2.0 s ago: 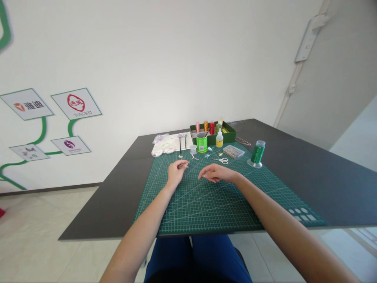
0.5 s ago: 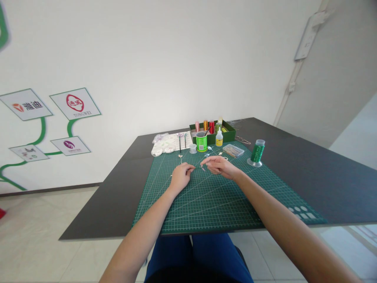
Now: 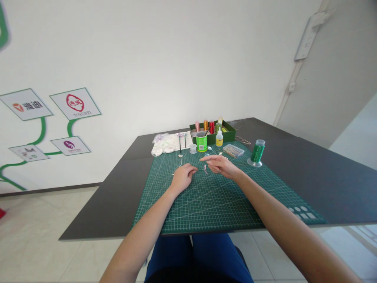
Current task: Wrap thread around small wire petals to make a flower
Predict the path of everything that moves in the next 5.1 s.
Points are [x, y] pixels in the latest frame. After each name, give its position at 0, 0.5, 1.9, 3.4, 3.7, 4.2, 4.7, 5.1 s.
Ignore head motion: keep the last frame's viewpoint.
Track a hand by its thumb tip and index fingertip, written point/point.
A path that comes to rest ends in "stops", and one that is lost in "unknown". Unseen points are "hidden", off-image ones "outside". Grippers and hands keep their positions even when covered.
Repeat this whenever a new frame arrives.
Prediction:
small pink-white wire flower on a green stem: [204, 169] [205, 170] [207, 171] [208, 168] [207, 165] [204, 161] [202, 160] [199, 158]
left hand: [194, 170]/[199, 171] [195, 171]/[199, 172] [197, 172]/[201, 173] [200, 170]/[202, 172] [199, 169]/[200, 170] [197, 166]/[197, 165] stops
right hand: [207, 163]/[200, 161] [207, 162]/[200, 161] [207, 162]/[200, 160] [207, 166]/[199, 163] [206, 168]/[199, 166] [204, 171]/[197, 170] stops

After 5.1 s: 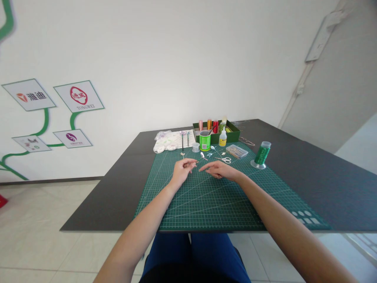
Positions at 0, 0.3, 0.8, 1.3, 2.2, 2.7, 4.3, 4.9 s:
small pink-white wire flower on a green stem: [202, 156] [200, 154] [193, 150] [171, 140] [142, 155] [136, 158] [109, 166] [144, 164]
green thread spool: [262, 155] [262, 155] [262, 155] [262, 155] [246, 157] [247, 163] [272, 154] [256, 158]
left hand: [197, 163]/[197, 162] [195, 162]/[196, 160] [191, 159]/[190, 156] [173, 149]/[172, 147] [145, 165]/[144, 161] [138, 169]/[138, 165] [114, 178]/[112, 174] [143, 175]/[143, 171]
right hand: [206, 172]/[199, 172] [206, 173]/[198, 172] [208, 163]/[202, 161] [210, 159]/[205, 157] [247, 147]/[250, 149] [253, 150]/[252, 155] [290, 151]/[286, 158] [254, 148]/[255, 151]

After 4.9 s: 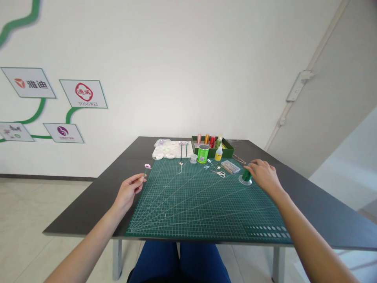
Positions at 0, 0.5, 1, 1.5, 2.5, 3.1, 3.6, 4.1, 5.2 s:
small pink-white wire flower on a green stem: [147, 168] [182, 165] [193, 158] [195, 167] [193, 170] [193, 172] [191, 173] [192, 169] [190, 172]
left hand: [146, 179]/[145, 176] [178, 175]/[178, 172] [189, 165]/[190, 163] [188, 172]/[190, 171] [186, 174]/[188, 175] [186, 176]/[188, 177] [184, 175]/[187, 177] stops
right hand: [247, 166]/[247, 169] [240, 161]/[242, 160] [191, 175]/[186, 168] [196, 177]/[192, 178] [194, 181]/[190, 182] [198, 191]/[188, 188] [197, 191]/[188, 186] [195, 183]/[188, 183] [200, 185]/[193, 186]

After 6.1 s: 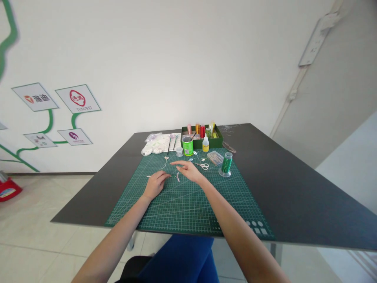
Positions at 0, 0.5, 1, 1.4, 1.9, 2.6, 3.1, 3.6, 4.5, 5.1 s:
small pink-white wire flower on a green stem: [176, 177] [179, 176] [177, 169] [176, 163] [170, 163] [175, 166] [175, 169] [177, 173] [179, 174] [177, 171]
left hand: [166, 177]/[171, 177] [169, 175]/[174, 176] [169, 171]/[173, 172] [168, 167]/[171, 167] [163, 167]/[166, 167] [167, 169]/[171, 169] [167, 171]/[173, 171] [169, 174]/[175, 174] stops
right hand: [176, 168]/[170, 165] [184, 169]/[179, 165] [185, 171]/[181, 169] [183, 171]/[180, 171] [177, 176]/[175, 177] [175, 179]/[174, 182] [175, 176]/[171, 174] [178, 172]/[174, 166] [179, 171]/[176, 166] [179, 173]/[175, 169]

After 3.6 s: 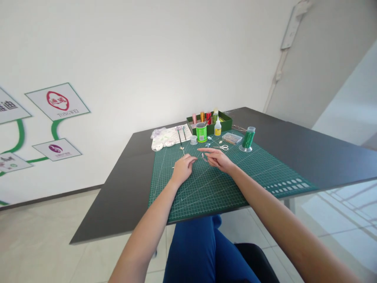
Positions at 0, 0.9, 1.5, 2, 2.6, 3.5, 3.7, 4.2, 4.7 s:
small pink-white wire flower on a green stem: [202, 157] [205, 158] [204, 155] [202, 154] [200, 152] [200, 151] [199, 151] [199, 151] [195, 150]
left hand: [194, 160]/[199, 160] [196, 161]/[200, 161] [196, 159]/[200, 159] [195, 158]/[199, 157] [194, 158]/[198, 157] [193, 157]/[198, 156] [193, 157]/[197, 156] [193, 157]/[197, 155] [189, 155]/[193, 154]
right hand: [205, 155]/[197, 151] [206, 154]/[198, 152] [205, 156]/[197, 155] [205, 159]/[197, 159] [205, 159]/[197, 159] [205, 158]/[197, 158] [205, 159]/[197, 158] [205, 159]/[198, 158] [205, 160]/[201, 165]

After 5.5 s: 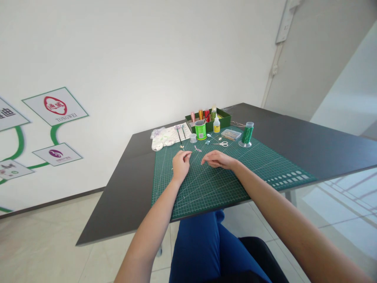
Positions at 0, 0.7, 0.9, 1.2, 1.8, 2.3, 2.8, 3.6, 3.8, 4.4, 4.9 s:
small pink-white wire flower on a green stem: [196, 149] [200, 156] [202, 156] [204, 158] [204, 155] [203, 154] [192, 145] [188, 144] [189, 144] [196, 148] [197, 149]
left hand: [189, 154]/[193, 153] [192, 158]/[198, 158] [194, 159]/[198, 158] [195, 159]/[200, 159] [195, 157]/[199, 156] [194, 156]/[199, 155] [187, 151]/[189, 149] [184, 151]/[185, 148] [185, 151]/[186, 149] [191, 153]/[192, 151] [192, 155]/[194, 152]
right hand: [204, 159]/[202, 164] [207, 155]/[199, 156] [207, 154]/[198, 152] [207, 154]/[198, 150] [206, 150]/[198, 153] [205, 150]/[199, 155] [210, 146]/[207, 147] [224, 143]/[227, 131] [217, 144]/[223, 128] [194, 162]/[191, 148] [197, 159]/[190, 153]

